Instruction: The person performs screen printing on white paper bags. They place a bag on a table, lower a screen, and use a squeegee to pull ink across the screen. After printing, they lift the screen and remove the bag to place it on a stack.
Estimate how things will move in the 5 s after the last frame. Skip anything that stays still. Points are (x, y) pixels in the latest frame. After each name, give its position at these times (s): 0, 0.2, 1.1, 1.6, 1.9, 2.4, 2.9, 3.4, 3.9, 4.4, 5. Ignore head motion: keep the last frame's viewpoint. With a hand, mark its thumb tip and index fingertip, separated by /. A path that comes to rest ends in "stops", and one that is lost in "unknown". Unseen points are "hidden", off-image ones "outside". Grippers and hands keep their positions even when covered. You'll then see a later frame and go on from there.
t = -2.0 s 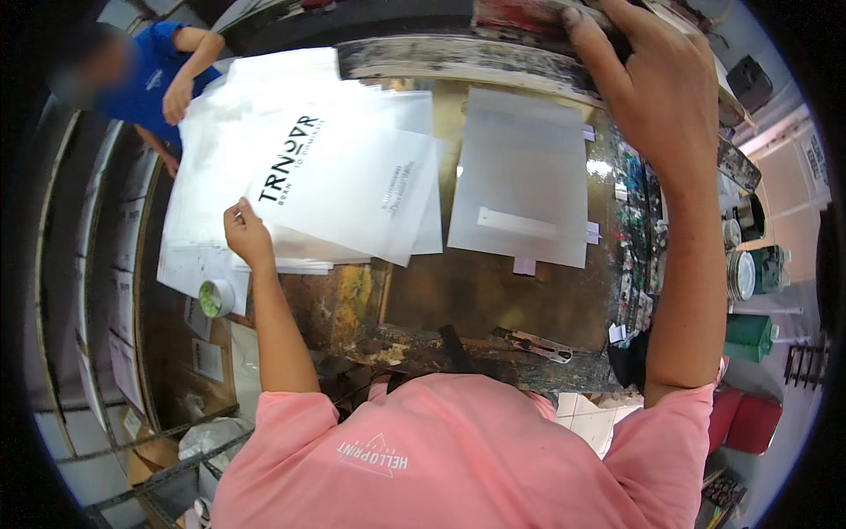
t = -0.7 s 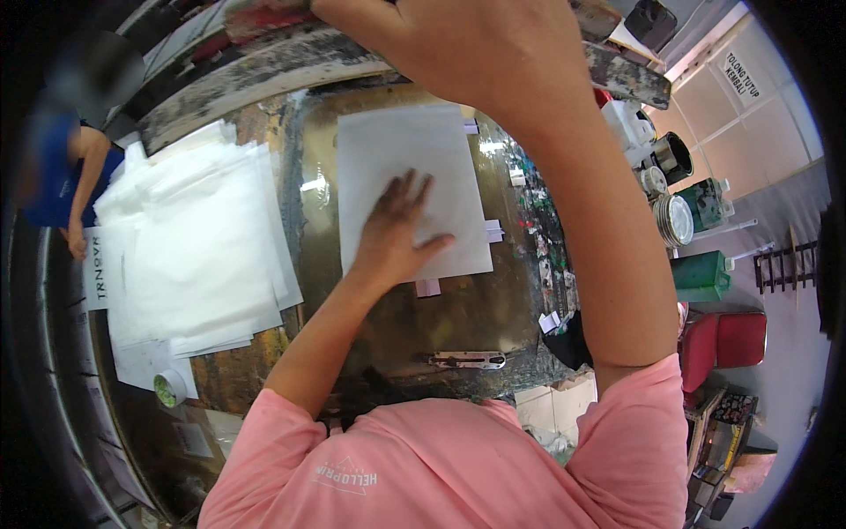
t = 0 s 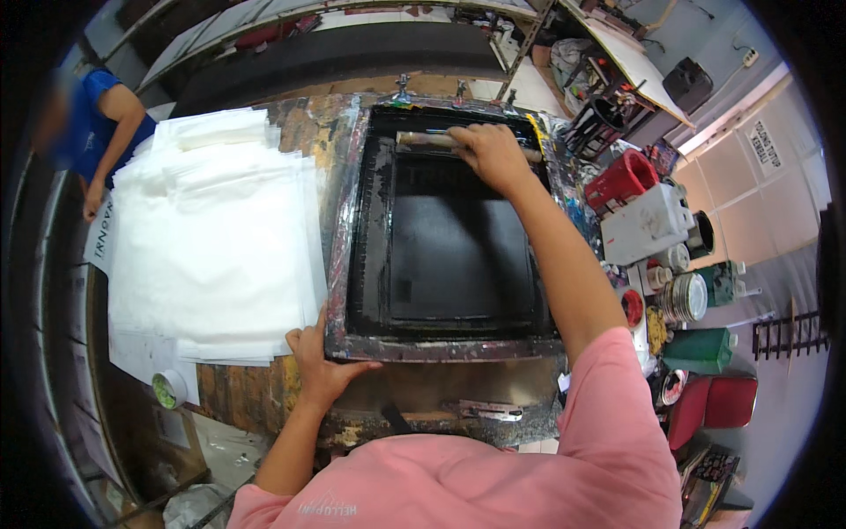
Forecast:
screen printing frame: (449, 227) (446, 227) (454, 237) (471, 223) (457, 156) (457, 110) (407, 138) (417, 149) (468, 132) (474, 150) (465, 222)
wooden squeegee: (465, 145) (454, 136) (460, 327) (490, 298) (491, 108) (469, 55) (480, 105) (478, 101) (459, 96) (427, 89) (493, 274)
white paper bag: hidden hidden hidden (428, 346) (428, 346) (448, 240) (220, 272) (191, 289) stops
white paper bag: hidden hidden hidden hidden hidden hidden hidden (291, 243) (355, 242) (453, 243) (443, 346)
left hand: (380, 368)/(324, 303) (383, 371)/(327, 305) (370, 356)/(331, 303) (357, 315)/(299, 257) (354, 164)/(349, 159) (367, 150)/(362, 145) (141, 280)/(143, 288) (354, 276)/(344, 234) (405, 270)/(405, 234) (496, 274)/(499, 241) (348, 321)/(307, 252)
right hand: (458, 151)/(451, 135) (447, 142)/(441, 126) (434, 335)/(446, 310) (452, 306)/(480, 280) (496, 123)/(537, 106) (520, 67)/(570, 102) (506, 126)/(542, 92) (506, 114)/(537, 76) (515, 63)/(570, 113) (500, 40)/(562, 105) (455, 291)/(483, 237)

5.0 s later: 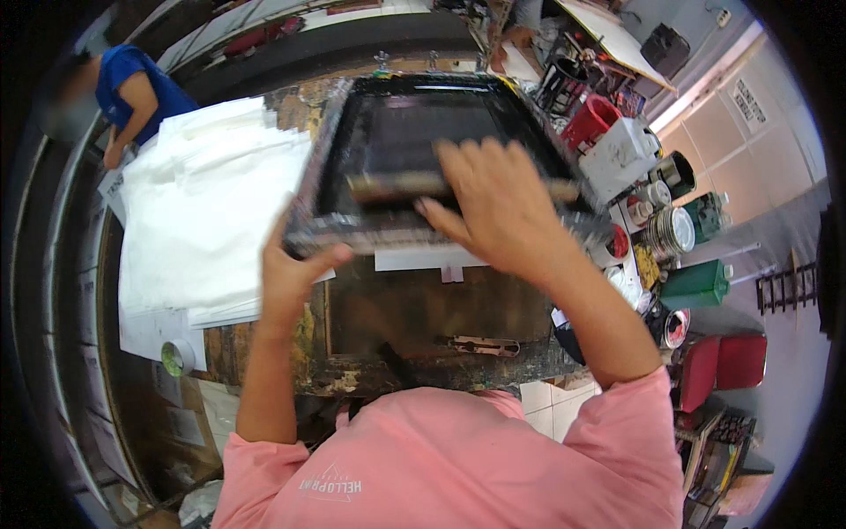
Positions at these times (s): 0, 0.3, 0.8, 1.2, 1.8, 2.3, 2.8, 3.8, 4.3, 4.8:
screen printing frame: (434, 152) (432, 182) (432, 185) (436, 179) (424, 90) (421, 47) (380, 87) (400, 57) (423, 58) (433, 179)
wooden squeegee: (460, 188) (454, 273) (436, 144) (451, 193) (447, 44) (419, 10) (429, 40) hidden hidden (452, 197)
white paper bag: (423, 258) (423, 258) (423, 258) (423, 258) (423, 258) (442, 180) (293, 222) (318, 160) (318, 160) hidden
left hand: (340, 252)/(304, 202) (369, 305)/(327, 251) (371, 320)/(325, 261) (368, 307)/(320, 253) (326, 136)/(314, 125) (378, 121)/(374, 120) (208, 240)/(211, 246) (483, 248)/(482, 202) (461, 226)/(447, 170) (372, 301)/(319, 249)
right hand: (428, 204)/(448, 159) (435, 289)/(444, 265) (417, 156)/(428, 142) (428, 204)/(448, 192) (444, 43)/(478, 38) outside/(493, 23) (445, 39)/(487, 42) (436, 5)/(480, 13) outside/(487, 23) (456, 202)/(445, 177)

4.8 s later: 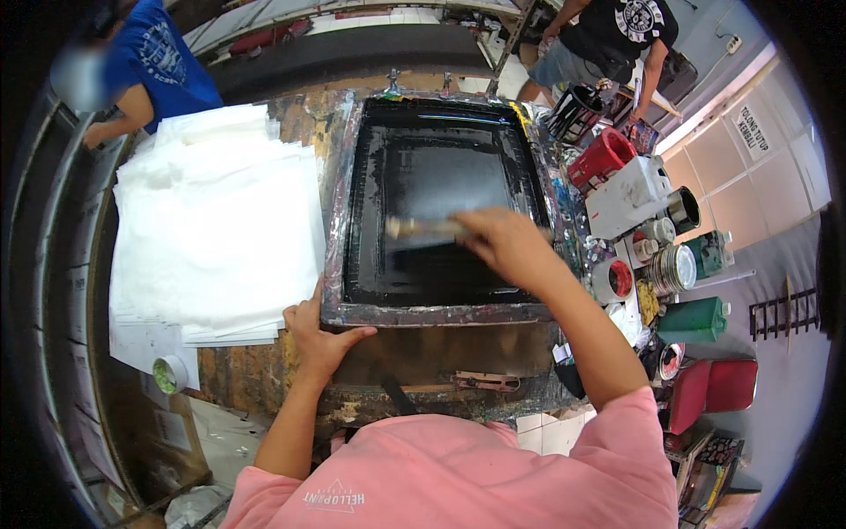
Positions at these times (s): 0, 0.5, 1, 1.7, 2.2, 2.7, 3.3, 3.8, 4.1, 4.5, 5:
screen printing frame: (443, 209) (440, 210) (438, 217) (450, 211) (436, 142) (417, 104) (406, 122) (440, 126) (439, 108) (447, 109) (445, 214)
wooden squeegee: (463, 231) (444, 136) (445, 178) (464, 298) (449, 94) (453, 86) (458, 77) (451, 81) (418, 62) (413, 70) (461, 307)
white paper bag: hidden hidden hidden hidden (452, 239) (447, 210) (206, 231) (192, 256) stops
white paper bag: hidden hidden hidden hidden hidden hidden hidden (380, 222) (447, 222) (459, 222) hidden
left hand: (374, 332)/(321, 275) (378, 350)/(325, 287) (368, 345)/(329, 291) (368, 314)/(322, 267) (350, 148)/(345, 140) (375, 142)/(371, 138) (161, 266)/(152, 269) (424, 273)/(429, 238) (487, 283)/(494, 242) (470, 255)/(455, 198) (370, 331)/(326, 277)
right hand: (466, 236)/(456, 210) (437, 142)/(431, 128) (425, 191)/(432, 171) (438, 308)/(454, 285) (450, 70)/(506, 90) (473, 26)/(524, 66) (475, 89)/(509, 78) (470, 75)/(515, 86) (475, 50)/(529, 98) (475, 40)/(539, 100) (442, 319)/(453, 295)

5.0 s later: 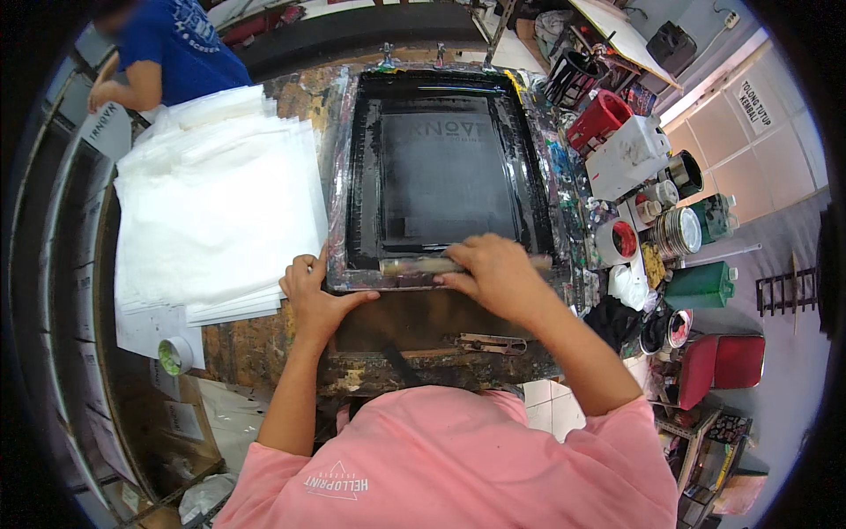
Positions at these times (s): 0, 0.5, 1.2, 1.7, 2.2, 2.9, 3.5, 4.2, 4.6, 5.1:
screen printing frame: (443, 176) (442, 181) (449, 168) (425, 72) (415, 75) (404, 78) (432, 66) (434, 45) (446, 156) (439, 173)
wooden squeegee: (463, 267) (450, 158) (470, 247) (429, 37) (438, 33) (449, 28) (434, 20) (394, 2) (472, 205) (444, 90)
white paper bag: hidden hidden hidden (444, 163) (446, 177) (289, 205) (156, 76) stops
white paper bag: hidden hidden hidden hidden hidden hidden (391, 172) (518, 135) hidden hidden
left hand: (372, 297)/(327, 246) (375, 315)/(328, 258) (372, 282)/(313, 231) (351, 125)/(346, 118) (379, 120)/(375, 116) (199, 220)/(203, 225) (423, 239)/(426, 207) (489, 245)/(491, 200) (371, 282)/(321, 225) (382, 315)/(324, 254)
right hand: (443, 279)/(454, 255) (432, 171)/(438, 152) (445, 258)/(463, 236) (453, 4)/(495, 36) unknown

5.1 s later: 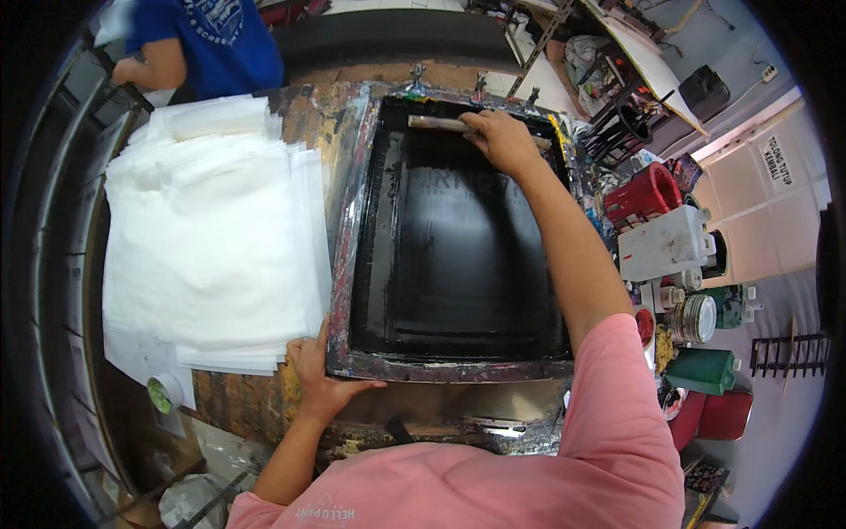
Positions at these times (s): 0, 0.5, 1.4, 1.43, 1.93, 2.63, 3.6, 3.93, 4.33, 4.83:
screen printing frame: (463, 235) (458, 241) (481, 257) (482, 257) (485, 209) (429, 195) (493, 220) (522, 250) (498, 255) (466, 243)
wooden squeegee: (478, 130) (472, 175) (492, 352) (495, 345) (505, 296) (523, 140) (466, 140) (517, 182) (525, 299) (470, 339)
white paper bag: hidden hidden hidden hidden (468, 252) (300, 257) (98, 160) (98, 160) (98, 160) hidden
white paper bag: hidden hidden hidden hidden hidden hidden (462, 262) (471, 269) (476, 385) (476, 385)
left hand: (385, 385)/(325, 316) (374, 379)/(333, 320) (378, 354)/(318, 292) (372, 348)/(311, 283) (400, 144)/(395, 134) (187, 262)/(193, 268) (496, 319)/(510, 296) (508, 326)/(520, 296) (335, 344)/(284, 257) (375, 375)/(332, 313)
right hand: (468, 136)/(463, 119) (446, 183)/(459, 163) (454, 364)/(479, 345) (459, 355)/(487, 335) (585, 132)/(622, 183) (556, 168)/(586, 102) (591, 147)/(630, 195) (602, 158)/(634, 213) (473, 307)/(514, 248) (453, 354)/(456, 319)

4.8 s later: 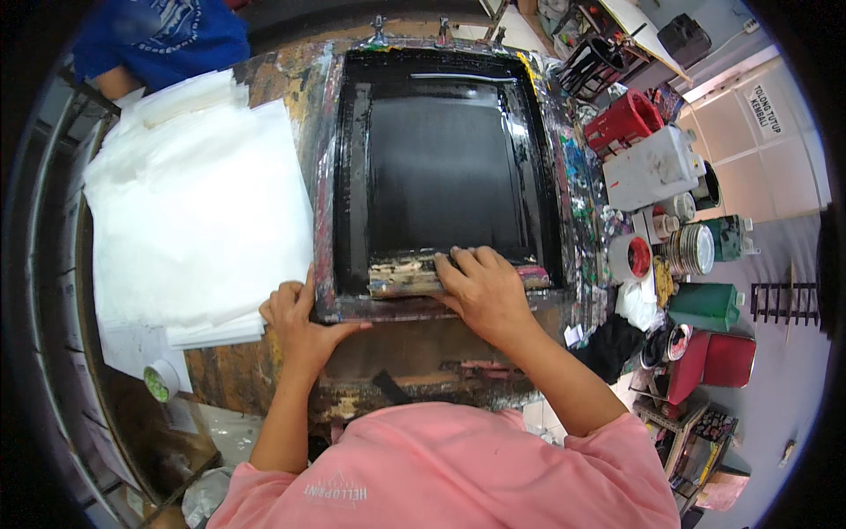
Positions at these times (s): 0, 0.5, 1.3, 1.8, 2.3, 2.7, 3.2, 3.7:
screen printing frame: (443, 179) (438, 177) (453, 131) (448, 31) (454, 91) (396, 80) (574, 145) (489, 183)
wooden squeegee: (457, 276) (444, 104) (499, 62) (486, 29) outside (482, 7) (424, 214) (468, 251)
white paper bag: (461, 307) (461, 307) (461, 307) (444, 188) (364, 207) (216, 205) (236, 327) (236, 327)
left hand: (365, 328)/(314, 268) (364, 332)/(310, 271) (259, 170)/(207, 137) (370, 102)/(369, 93) (233, 185)/(238, 188) (135, 256)/(130, 263) (445, 222)/(461, 101) (401, 266)/(407, 224)
right hand: (442, 295)/(440, 256) (417, 118)/(435, 104) (493, 61)/(556, 64) outside/(572, 4) outside/(576, 16) (488, 6)/(554, 14) (445, 174)/(485, 161) (653, 334)/(665, 326)

